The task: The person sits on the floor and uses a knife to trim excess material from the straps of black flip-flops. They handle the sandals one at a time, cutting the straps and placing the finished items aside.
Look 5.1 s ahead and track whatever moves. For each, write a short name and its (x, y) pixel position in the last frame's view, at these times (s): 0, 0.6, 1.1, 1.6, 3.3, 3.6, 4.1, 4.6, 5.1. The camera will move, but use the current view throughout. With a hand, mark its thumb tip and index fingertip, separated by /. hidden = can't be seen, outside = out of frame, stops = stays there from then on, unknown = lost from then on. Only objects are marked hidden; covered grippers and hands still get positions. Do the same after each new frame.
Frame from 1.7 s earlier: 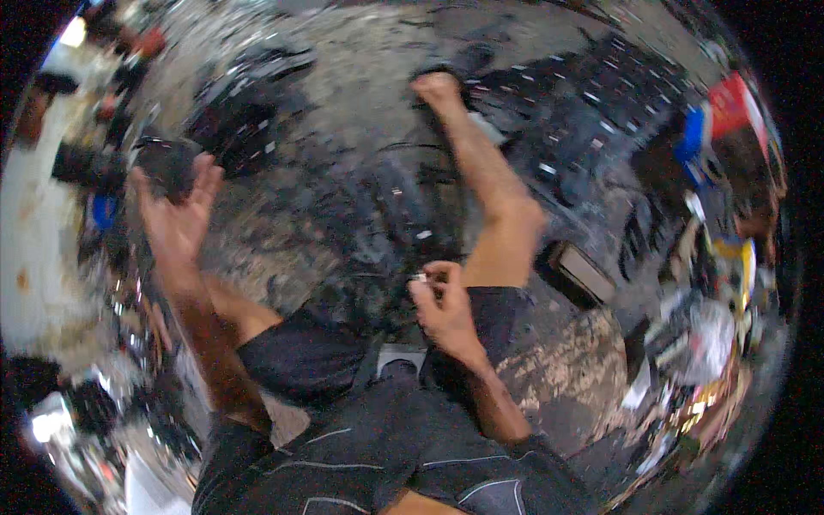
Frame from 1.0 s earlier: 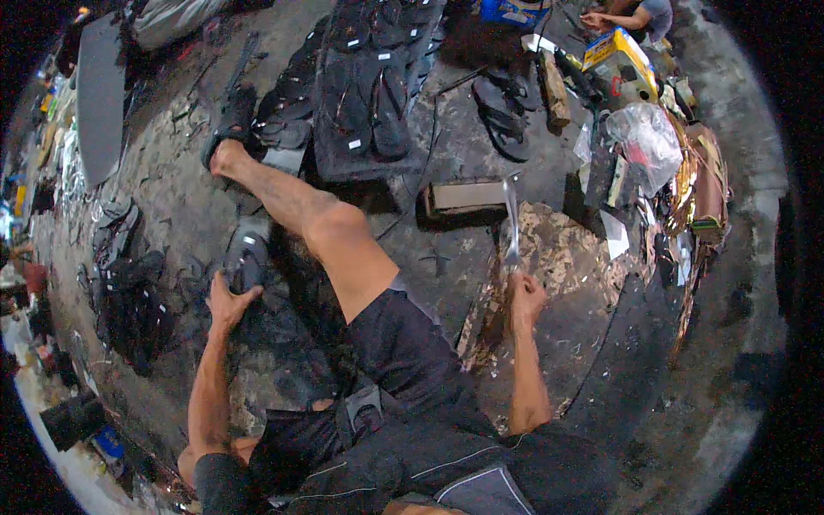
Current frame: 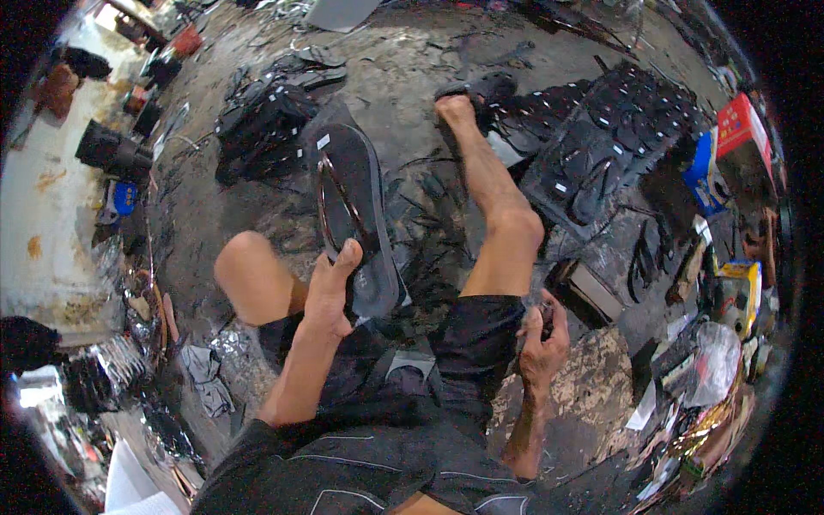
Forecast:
long knife with wooden handle: (545, 309) (347, 205) (420, 173) (404, 348) (309, 244) (332, 276) (300, 259) (423, 117) (370, 285)
black flip-flop: (353, 212) (325, 251) (340, 256) (306, 325) (320, 284) (306, 287) (311, 276) (330, 265) (304, 344)
left hand: (355, 241)/(365, 239) (354, 290)/(344, 273) (303, 247)/(310, 228) (305, 292)/(316, 284) (339, 302)/(329, 290) (317, 299)/(319, 292) (335, 311)/(328, 291) (352, 314)/(345, 304) (290, 271)/(310, 268)
right hand: (535, 313)/(537, 304) (392, 268)/(405, 265) (372, 250)/(383, 215) (457, 412)/(455, 403) (400, 335)/(400, 302) (418, 357)/(411, 332) (364, 278)/(378, 267) (392, 141)/(396, 146) (433, 341)/(427, 333)

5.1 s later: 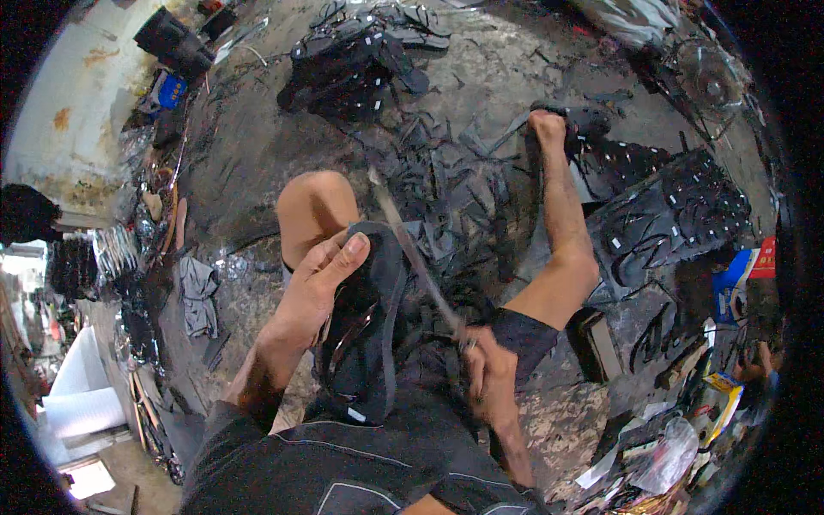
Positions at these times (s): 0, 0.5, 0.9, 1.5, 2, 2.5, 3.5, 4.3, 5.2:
long knife with wooden handle: (422, 270) (384, 234) (566, 193) (424, 273) (546, 250) (628, 303) (520, 237) (459, 217) (587, 308)
black flip-flop: (364, 324) (364, 311) (321, 103) (353, 224) (433, 189) (458, 79) stops
rubber sheet of black flip-flops: (659, 219) (659, 219) (659, 219) (659, 219) (659, 219) (676, 213) (527, 182) (499, 181) (559, 151)
left hand: (359, 233)/(375, 234) (382, 261)/(377, 239) (329, 191)/(339, 174) (391, 266)/(384, 237) (416, 237)/(401, 213) (463, 200)/(465, 195) (460, 186)/(463, 192) (433, 197)/(435, 203) (539, 184)/(528, 181)
right hand: (467, 347)/(462, 336) (450, 277)/(463, 279) (546, 231)/(525, 233) (477, 330)/(485, 325) (555, 249)/(544, 250) (652, 271)/(645, 282) (500, 292)/(498, 302) (452, 184)/(454, 191) (612, 315)/(593, 316)

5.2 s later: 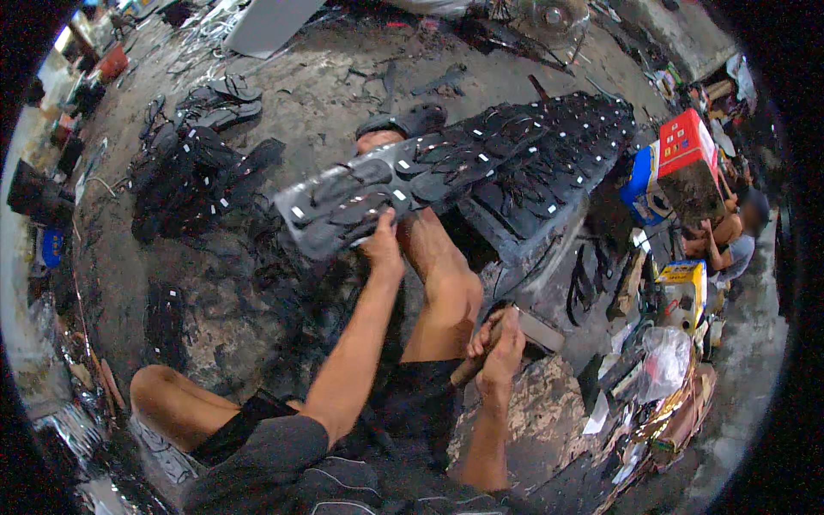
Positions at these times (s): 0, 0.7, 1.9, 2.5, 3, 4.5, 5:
long knife with wooden handle: (496, 328) (354, 334) (566, 322) (370, 328) (368, 276) (577, 340) (514, 340)
rubber sheet of black flip-flops: (418, 174) (355, 247) (416, 218) (354, 252) (352, 262) (367, 238) (319, 280)
left hand: (406, 221)/(395, 219) (301, 272)/(313, 287) (412, 247)/(418, 249) (334, 260)/(342, 275) (341, 281)/(351, 293) (364, 267)/(349, 265) (298, 291)/(310, 292)
right hand: (525, 323)/(506, 331) (349, 356)/(357, 360) (539, 339)/(523, 345) (365, 343)/(373, 350) (358, 285)/(367, 290) (543, 379)/(560, 371) (481, 343)/(489, 340)

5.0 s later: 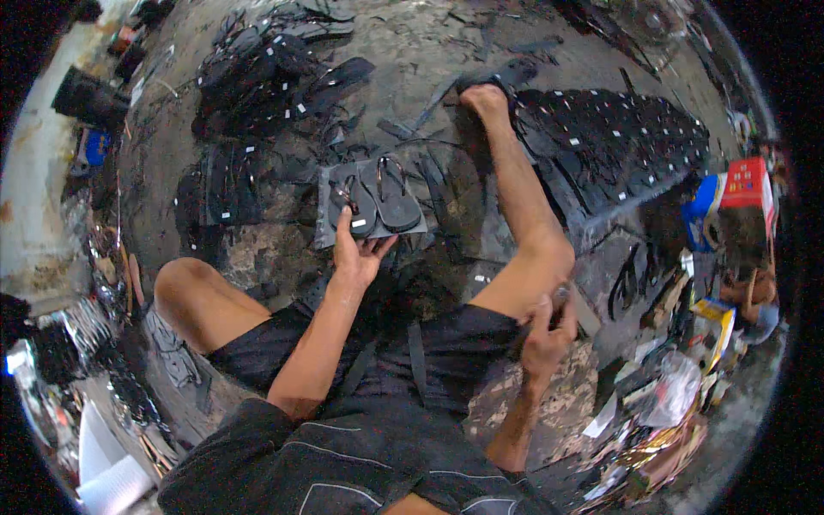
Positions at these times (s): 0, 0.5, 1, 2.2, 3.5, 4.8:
long knife with wooden handle: (560, 296) (398, 230) (406, 227) (397, 243) (390, 154) (253, 153)
rubber sheet of black flip-flops: (372, 198) (388, 184) (390, 182) hidden hidden hidden
black flip-flop: hidden hidden hidden (340, 264) (250, 173) (285, 270)
left hand: (350, 206)/(361, 209) (372, 199)/(376, 212) (377, 202)/(374, 215) (315, 253)/(315, 228) (280, 249)/(284, 210) (312, 316)/(300, 281)
right hand: (529, 292)/(535, 292) (399, 275)/(411, 289) (405, 227)/(411, 218) (370, 253)/(378, 227) (393, 243)/(401, 200) (326, 185)/(340, 182)

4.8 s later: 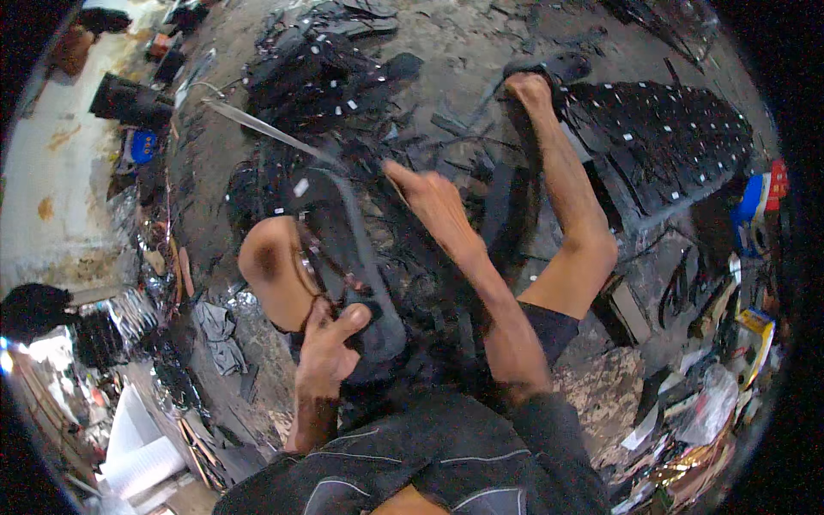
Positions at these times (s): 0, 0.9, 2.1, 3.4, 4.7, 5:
long knife with wooden handle: (309, 148) (437, 360) (452, 311) (626, 246) (445, 180) (481, 166)
black flip-flop: (341, 264) (371, 355) (347, 249) (311, 105) hidden hidden
black flip-flop: (509, 212) (509, 212) (509, 212) (459, 206) (379, 261) (403, 290)
left hand: (367, 311)/(356, 275) (333, 296)/(351, 295) (365, 275)/(369, 259) (481, 238)/(476, 221) (375, 301)/(382, 287) (391, 278)/(380, 245)
right hand: (384, 180)/(398, 178) (480, 420)/(482, 411) (481, 382)/(483, 373) (595, 290)/(575, 290) (455, 179)/(455, 187) (428, 228)/(433, 214)

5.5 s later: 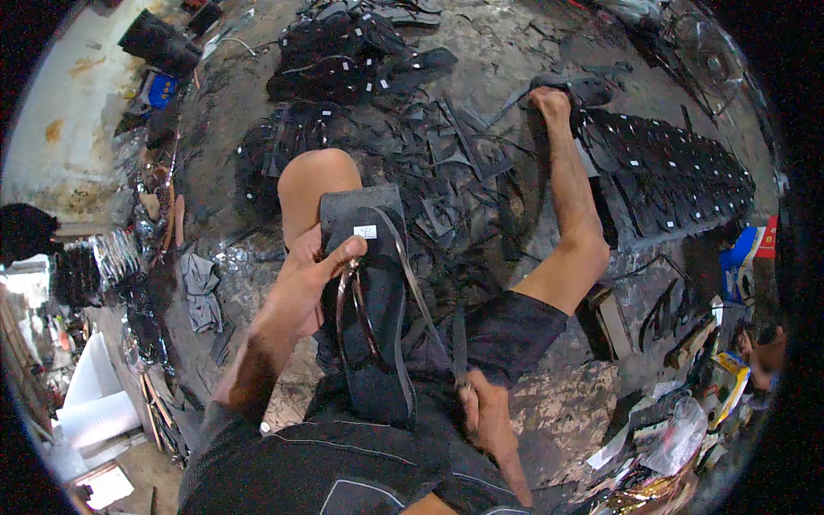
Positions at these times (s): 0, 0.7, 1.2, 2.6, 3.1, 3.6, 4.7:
long knife with wooden handle: (427, 315) (465, 119) (479, 262) (519, 170) (471, 181) (423, 315) (457, 199)
black flip-flop: (369, 303) (366, 216) (383, 159) (368, 240) (395, 247) (371, 301) (357, 142)
left hand: (363, 238)/(367, 228) (375, 233)/(390, 216) (392, 148)/(399, 139) (368, 276)/(359, 260) (393, 182)/(390, 167) (355, 217)/(375, 221) (386, 139)/(401, 126)
right hand: (460, 380)/(462, 379) (480, 192)/(477, 144) (487, 327)/(488, 326) (489, 169)/(493, 173) (437, 209)/(445, 197) (450, 367)/(455, 361) (482, 275)/(480, 266)

